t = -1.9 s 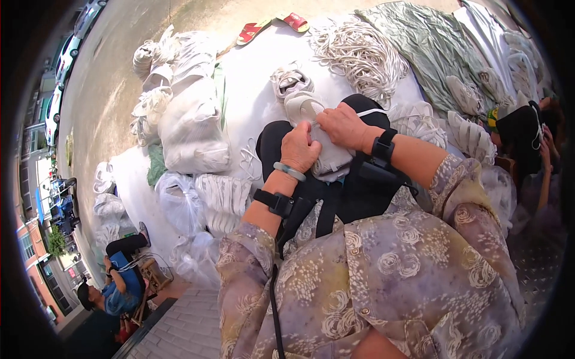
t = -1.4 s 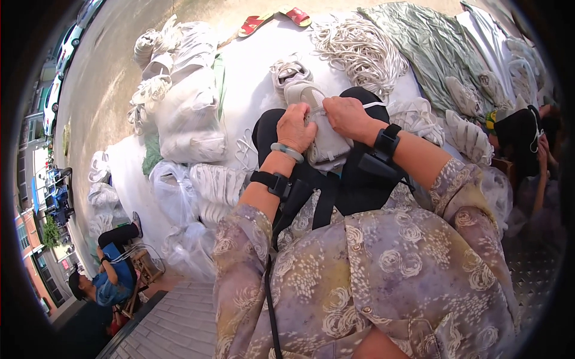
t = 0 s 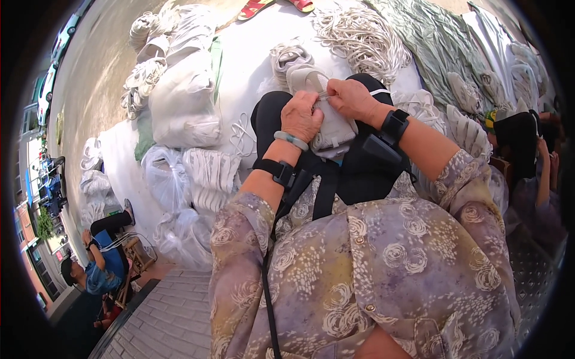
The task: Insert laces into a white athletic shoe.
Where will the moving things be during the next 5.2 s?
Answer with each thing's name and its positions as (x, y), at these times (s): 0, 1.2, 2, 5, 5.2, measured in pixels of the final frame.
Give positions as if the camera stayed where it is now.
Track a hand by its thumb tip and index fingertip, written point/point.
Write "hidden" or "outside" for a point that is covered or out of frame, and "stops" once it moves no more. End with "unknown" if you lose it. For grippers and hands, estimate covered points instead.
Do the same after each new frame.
left hand: (317, 109)/(317, 98) (299, 105)/(293, 104) (289, 119)/(293, 98) (214, 175)/(212, 183) (299, 129)/(298, 133)
right hand: (333, 98)/(333, 95) (325, 108)/(324, 98) (344, 99)/(338, 89) (454, 140)/(457, 144) (372, 133)/(376, 136)

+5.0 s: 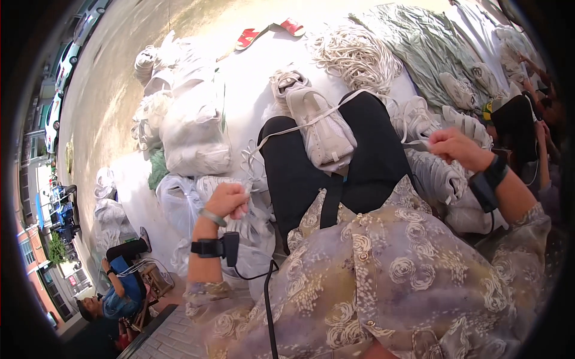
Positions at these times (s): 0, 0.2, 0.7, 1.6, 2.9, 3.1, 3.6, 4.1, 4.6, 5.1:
white flat shoelace: (316, 119) (321, 118) (314, 120) (308, 123) (301, 114) (304, 112) (310, 112) (311, 113) (288, 113) (287, 116)
left hand: (229, 195)/(228, 203) (304, 148)/(304, 152) (327, 136)/(328, 131) (325, 137)/(326, 130) (308, 114)/(309, 119) (308, 113)/(309, 118) (309, 112)/(308, 117) (309, 116)/(307, 119) (320, 124)/(309, 117) (321, 133)/(305, 120)
right hand: (450, 139)/(453, 143) (372, 145)/(375, 147) (335, 103)/(335, 103) (335, 107)/(334, 104) (329, 135)/(324, 118) (329, 136)/(323, 119) (330, 136)/(322, 118) (332, 137)/(322, 117) (333, 127)/(324, 113) (333, 126)/(324, 114)

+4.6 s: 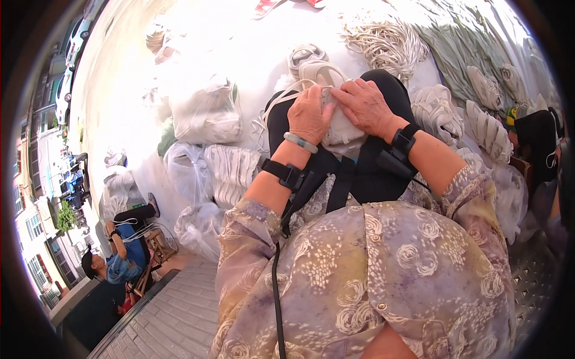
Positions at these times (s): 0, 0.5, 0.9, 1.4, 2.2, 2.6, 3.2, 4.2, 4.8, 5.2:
white flat shoelace: (296, 88) (294, 91) (290, 95) (292, 91) (290, 93) (294, 93) (292, 92) (334, 101) (277, 104) (357, 113)
left hand: (330, 102)/(319, 93) (330, 112)/(314, 97) (325, 107)/(322, 101) (322, 105)/(317, 98) (320, 106)/(315, 96) (322, 111)/(319, 98) (323, 108)/(319, 104) (322, 101)/(324, 93) (338, 98)/(337, 90) (324, 88)/(326, 85)
right hand: (344, 107)/(336, 91) (344, 106)/(335, 93) (343, 109)/(334, 96) (343, 110)/(336, 98) (329, 105)/(329, 89) (331, 103)/(331, 88) (330, 101)/(331, 90) (350, 129)/(356, 129) (326, 132)/(336, 137) (442, 183)/(443, 195)

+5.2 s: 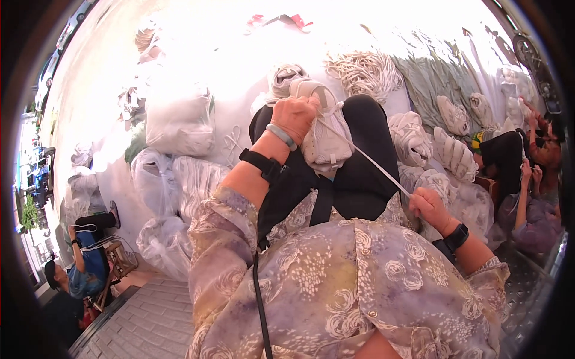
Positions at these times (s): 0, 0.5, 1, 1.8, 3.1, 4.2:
white flat shoelace: (337, 133) (343, 138) (345, 140) (335, 116) (337, 110) (319, 124)
left hand: (310, 106)/(311, 104) (316, 119)/(314, 114) (319, 114)/(303, 95) (334, 117)/(298, 81) (332, 122)/(332, 121) (75, 178)/(81, 180)
right hand: (414, 198)/(416, 209) (462, 271)/(463, 273) (368, 144)/(375, 131) (344, 124)/(343, 108) (343, 119)/(337, 111) (354, 127)/(352, 129)

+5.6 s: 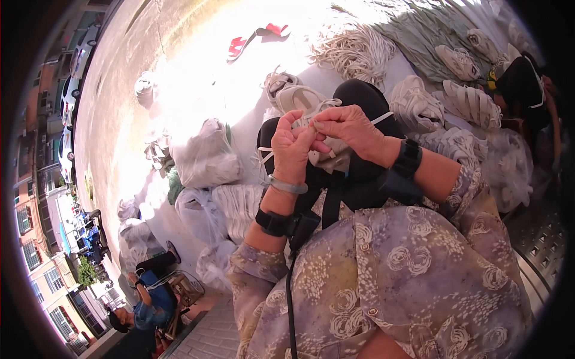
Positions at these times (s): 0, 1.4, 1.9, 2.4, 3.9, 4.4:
white flat shoelace: (314, 117) (388, 153) (331, 150) (327, 142) (326, 144) (322, 138)
left hand: (312, 124)/(303, 114) (377, 162)/(371, 162) (373, 184)/(366, 192) (364, 167)/(359, 177) (359, 173)/(358, 174) (352, 164)/(350, 165)

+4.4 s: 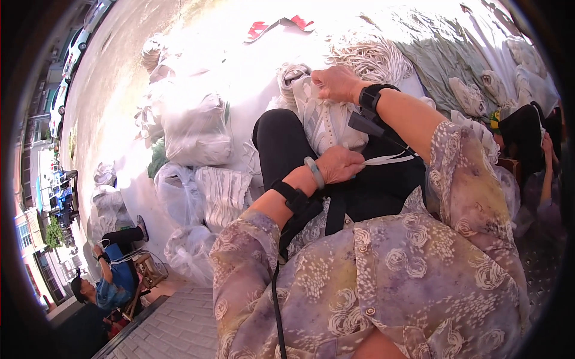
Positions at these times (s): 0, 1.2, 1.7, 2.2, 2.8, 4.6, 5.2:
white flat shoelace: (334, 135) (355, 119) (342, 120) (328, 115) (332, 114) (333, 116) (336, 98)
left hand: (360, 167)/(357, 168) (402, 166)/(404, 161) (361, 205)/(360, 201) (224, 179)/(222, 186) (310, 131)/(313, 125) (336, 138)/(335, 137) (333, 118)/(330, 105)
right hand: (320, 94)/(320, 83) (362, 124)/(360, 122) (389, 134)/(394, 131) (425, 137)/(424, 130) (368, 125)/(362, 120) (350, 122)/(349, 124) (351, 102)/(349, 104)

